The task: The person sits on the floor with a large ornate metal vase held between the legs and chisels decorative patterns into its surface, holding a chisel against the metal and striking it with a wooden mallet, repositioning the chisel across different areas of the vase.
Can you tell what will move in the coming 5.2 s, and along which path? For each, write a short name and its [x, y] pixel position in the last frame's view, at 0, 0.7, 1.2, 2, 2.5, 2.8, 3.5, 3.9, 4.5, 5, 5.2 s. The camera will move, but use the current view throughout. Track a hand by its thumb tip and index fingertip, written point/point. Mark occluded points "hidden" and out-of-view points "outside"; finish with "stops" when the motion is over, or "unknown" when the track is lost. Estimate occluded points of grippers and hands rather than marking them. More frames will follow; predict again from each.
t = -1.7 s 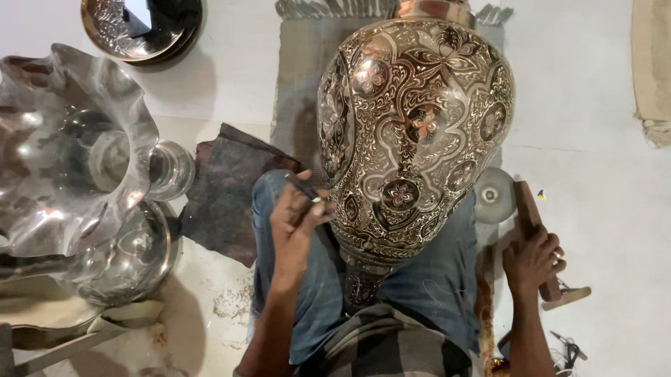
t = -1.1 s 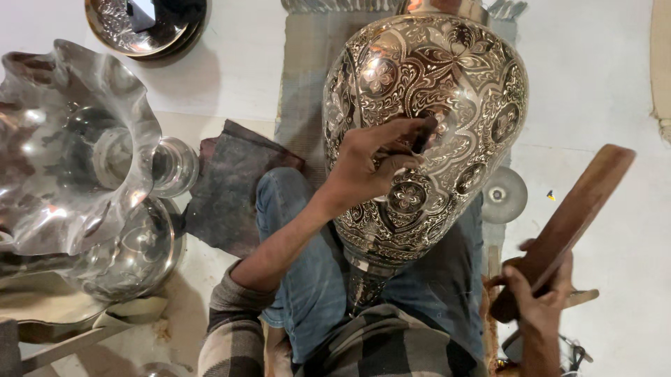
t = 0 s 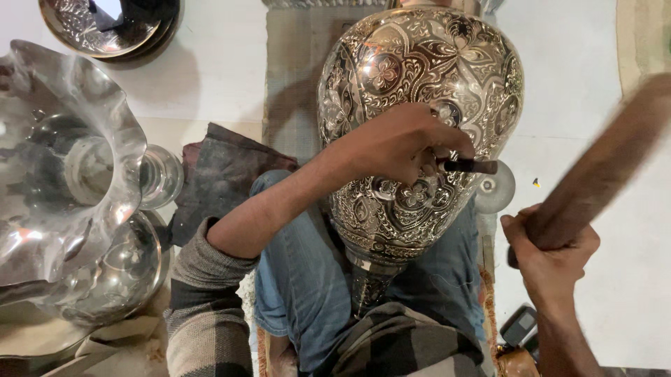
wooden mallet stick: [596, 171] [537, 170] [559, 174] [502, 146] [479, 150] [514, 120] [458, 140] [526, 202] [496, 214] [531, 224] [514, 214]
small dark metal chisel: [463, 165] [463, 169] [460, 165] [451, 161] [433, 164] [438, 160] [416, 161] [444, 187] [440, 195] [437, 194] [434, 191]
left hand: [425, 168]/[464, 157] [421, 164]/[466, 158] [419, 168]/[462, 154] [414, 166]/[454, 148] [398, 167]/[441, 148] [400, 168]/[439, 149] [392, 164]/[423, 148] [409, 183]/[444, 179] [405, 186]/[444, 191] [399, 188]/[435, 188] [398, 184]/[436, 186]
right hand: [513, 220]/[526, 225] [508, 217]/[519, 216] [507, 221]/[521, 216] [516, 199]/[528, 189] [518, 200]/[534, 180] [515, 190]/[537, 173] [512, 199]/[522, 171] [488, 230]/[497, 231] [475, 236]/[487, 245] stops

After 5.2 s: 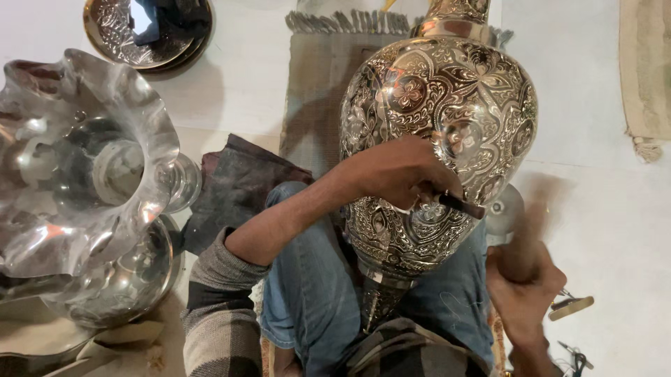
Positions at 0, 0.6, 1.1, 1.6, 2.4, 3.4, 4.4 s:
wooden mallet stick: [529, 230] [501, 218] [518, 230] [561, 208] [491, 172] [431, 145] [409, 113]
small dark metal chisel: [456, 203] [449, 205] [446, 198] [440, 194] [426, 182] [396, 174] [392, 178]
left hand: [421, 195]/[458, 198] [414, 197]/[456, 197] [410, 197]/[450, 189] [406, 201]/[444, 186] [411, 199]/[427, 178] [381, 183]/[396, 166] [387, 181]/[395, 162]
right hand: [491, 253]/[502, 256] [493, 246]/[506, 250] [492, 249]/[505, 244] [497, 242]/[517, 254] [518, 221]/[530, 203] [496, 189]/[502, 162] [455, 180]/[459, 149]

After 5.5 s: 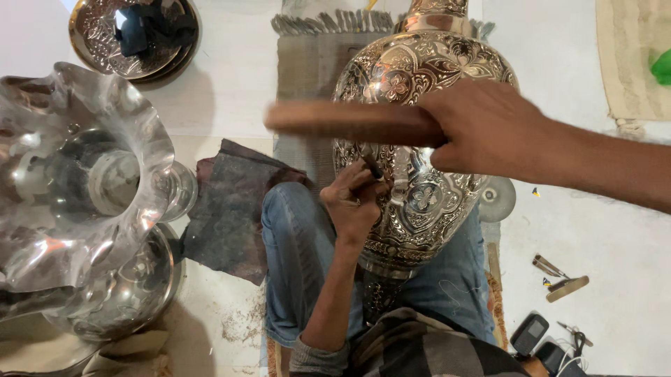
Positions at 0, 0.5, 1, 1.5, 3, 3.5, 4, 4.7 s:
wooden mallet stick: [377, 124] [389, 130] [386, 137] [370, 149] [377, 164] [366, 184] [355, 187] [458, 166]
small dark metal chisel: [373, 169] [365, 174] [365, 182] [364, 186] [368, 198] [372, 205] [375, 203] [418, 184]
left hand: [375, 181]/[374, 159] [373, 185]/[370, 167] [377, 188]/[367, 175] [375, 192]/[368, 178] [377, 201]/[372, 199] [375, 205]/[372, 205] [378, 204]/[373, 195] [396, 191]/[423, 173]
right hand: [447, 153]/[444, 129] [428, 144]/[426, 130] [403, 143]/[406, 131] [390, 149]/[395, 141] [381, 182]/[390, 167] [391, 188]/[400, 172] [396, 186]/[400, 173] [492, 214]/[493, 178]

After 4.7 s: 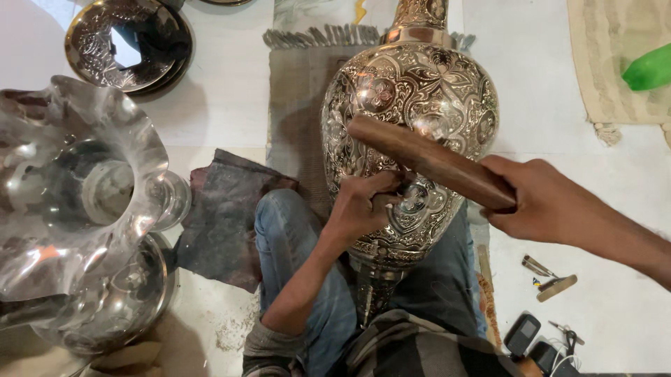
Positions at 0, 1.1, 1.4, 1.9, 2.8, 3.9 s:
wooden mallet stick: [438, 165] [417, 154] [405, 153] [394, 172] [374, 175] [366, 179]
small dark metal chisel: [403, 184] [402, 182] [393, 187] [389, 196] [379, 201] [383, 208]
left hand: [383, 192]/[407, 173] [385, 200]/[400, 175] [377, 200]/[394, 181] [382, 196]/[393, 184] [382, 202]/[387, 195] [378, 211]/[385, 200]
right hand: [471, 209]/[471, 175] [481, 215]/[479, 180] [467, 211]/[462, 171] [469, 212]/[460, 171] [455, 205]/[435, 168] [451, 212]/[430, 173]

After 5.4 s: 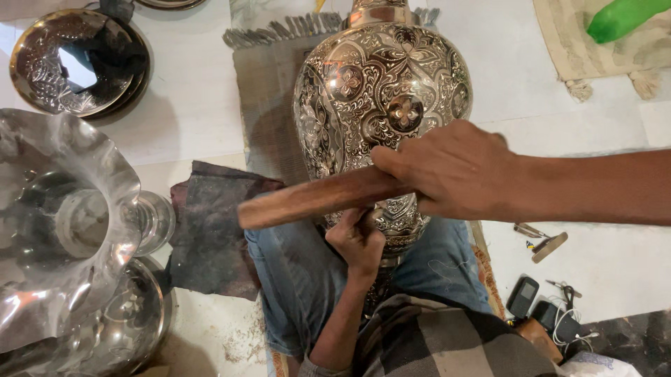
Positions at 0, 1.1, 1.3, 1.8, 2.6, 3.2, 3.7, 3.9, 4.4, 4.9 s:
wooden mallet stick: [351, 191] [359, 211] [353, 219] [399, 203] [437, 171] [433, 118] [397, 148] [392, 154] [375, 151] [363, 156]
small dark metal chisel: [370, 210] [368, 233] [369, 237] [369, 228] [367, 176] [379, 170] [374, 174] [373, 177] [365, 180] [363, 184]
left hand: [367, 213]/[368, 198] [379, 225]/[374, 215] [386, 234]/[374, 215] [369, 221]/[369, 209] [361, 179]/[367, 163] [360, 183]/[369, 162] [361, 185]/[368, 167] [363, 185]/[368, 171] [369, 185]/[366, 173] [364, 190]/[358, 177]
right hand: [430, 192]/[407, 166] [435, 207]/[404, 181] [429, 209]/[402, 184] [452, 219]/[428, 182] [463, 235]/[471, 210] [490, 197]/[496, 167] [469, 190]/[470, 155] [473, 195]/[466, 155] [471, 192]/[458, 153] [456, 189]/[440, 149]

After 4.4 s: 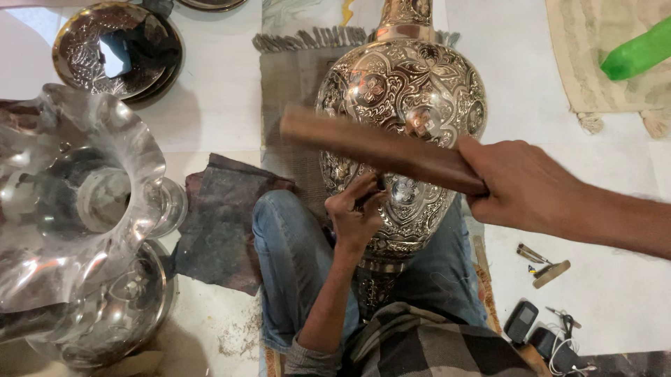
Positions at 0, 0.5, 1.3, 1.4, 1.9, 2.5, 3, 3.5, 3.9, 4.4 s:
wooden mallet stick: [393, 153] [382, 156] [372, 163] [390, 175] [371, 156] [363, 163] [393, 180] [355, 165] [384, 181] [353, 186]
small dark metal chisel: [380, 181] [377, 185] [375, 190] [377, 196] [374, 190] [375, 193] [375, 203] [375, 196] [373, 205] [374, 210]
left hand: [383, 187]/[381, 175] [377, 192]/[373, 177] [373, 198]/[373, 181] [374, 200]/[374, 181] [374, 194]/[374, 183] [378, 199]/[375, 188] [379, 199]/[380, 190] [379, 202]/[376, 192] [378, 204]/[378, 199] [376, 207]/[376, 196]
right hand: [481, 198]/[472, 161] [468, 194]/[455, 155] [463, 196]/[443, 150] [459, 196]/[441, 152] [456, 189]/[437, 143] [451, 189]/[426, 143] [461, 200]/[436, 154] [452, 193]/[425, 149] [451, 195]/[431, 160] [445, 202]/[412, 154]

